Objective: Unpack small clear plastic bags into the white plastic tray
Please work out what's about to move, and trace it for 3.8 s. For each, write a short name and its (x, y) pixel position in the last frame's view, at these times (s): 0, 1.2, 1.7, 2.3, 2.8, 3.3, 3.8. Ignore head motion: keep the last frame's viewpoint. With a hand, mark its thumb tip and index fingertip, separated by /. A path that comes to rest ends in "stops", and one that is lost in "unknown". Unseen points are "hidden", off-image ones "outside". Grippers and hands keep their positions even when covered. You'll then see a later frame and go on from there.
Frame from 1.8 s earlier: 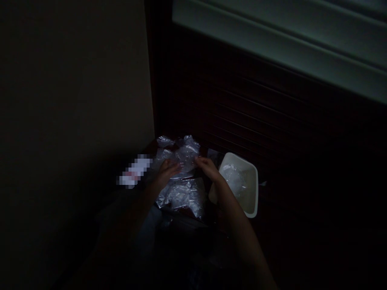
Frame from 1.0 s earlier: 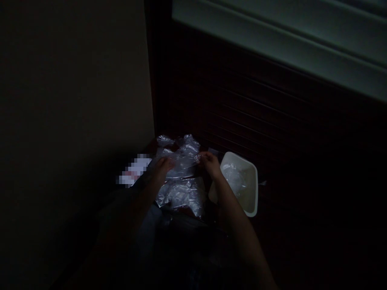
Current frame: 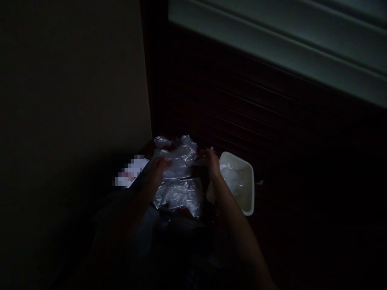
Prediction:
clear plastic bag: (181, 162) (179, 166) (178, 166) (180, 165) (180, 163) (180, 166) (179, 173)
left hand: (165, 158)/(164, 159) (170, 159)/(172, 163) (171, 159)/(172, 162) (166, 159)/(166, 161) (156, 159)/(158, 154) (163, 156)/(167, 156) (167, 158)/(171, 161)

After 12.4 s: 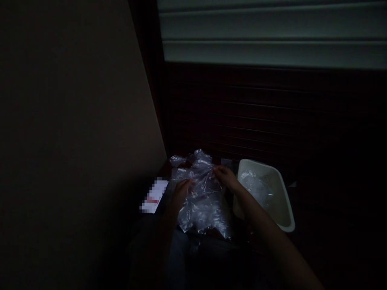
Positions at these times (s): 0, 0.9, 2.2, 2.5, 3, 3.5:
clear plastic bag: (201, 192) (197, 186) (197, 187) (198, 185) stops
right hand: (212, 168)/(214, 174) (210, 173)/(212, 174) (215, 172)/(212, 173) (212, 173)/(213, 168) stops

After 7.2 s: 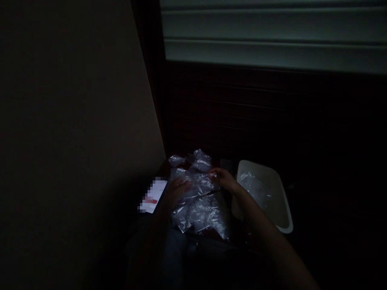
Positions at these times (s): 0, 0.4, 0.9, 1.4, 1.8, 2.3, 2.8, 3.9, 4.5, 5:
clear plastic bag: (196, 184) (196, 183) (195, 182) (197, 181) (196, 181) (195, 181) (198, 181) (203, 178) (204, 189) (204, 187)
left hand: (189, 181)/(187, 180) (188, 179)/(184, 178) (190, 181)/(190, 179) (191, 182)/(191, 181) (191, 181)/(189, 180) (185, 178)/(188, 177) (187, 181)/(185, 176) (200, 182)/(201, 181) (202, 183)/(203, 182) (203, 185)/(202, 179)
right hand: (209, 177)/(209, 174) (207, 183)/(207, 177) (209, 177)/(209, 177) (208, 179)/(209, 175) (207, 180)/(206, 176) (210, 178)/(208, 175) (212, 182)/(206, 176) (207, 178)/(208, 177) (203, 184)/(202, 178) (204, 183)/(202, 180)

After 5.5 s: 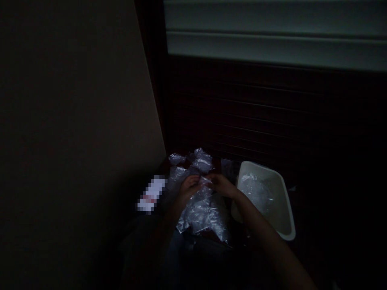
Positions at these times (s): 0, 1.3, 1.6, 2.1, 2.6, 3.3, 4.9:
clear plastic bag: (204, 188) (202, 183) (203, 184) (212, 167) (252, 182) (252, 193) (255, 192)
left hand: (202, 184)/(198, 178) (199, 183)/(196, 181) (199, 184)/(197, 182) (193, 180)/(191, 177) unknown
right hand: (204, 184)/(203, 182) (206, 178)/(207, 175) (206, 179)/(207, 177) (220, 164)/(219, 164) (255, 179)/(250, 176) (242, 192)/(239, 182) unknown

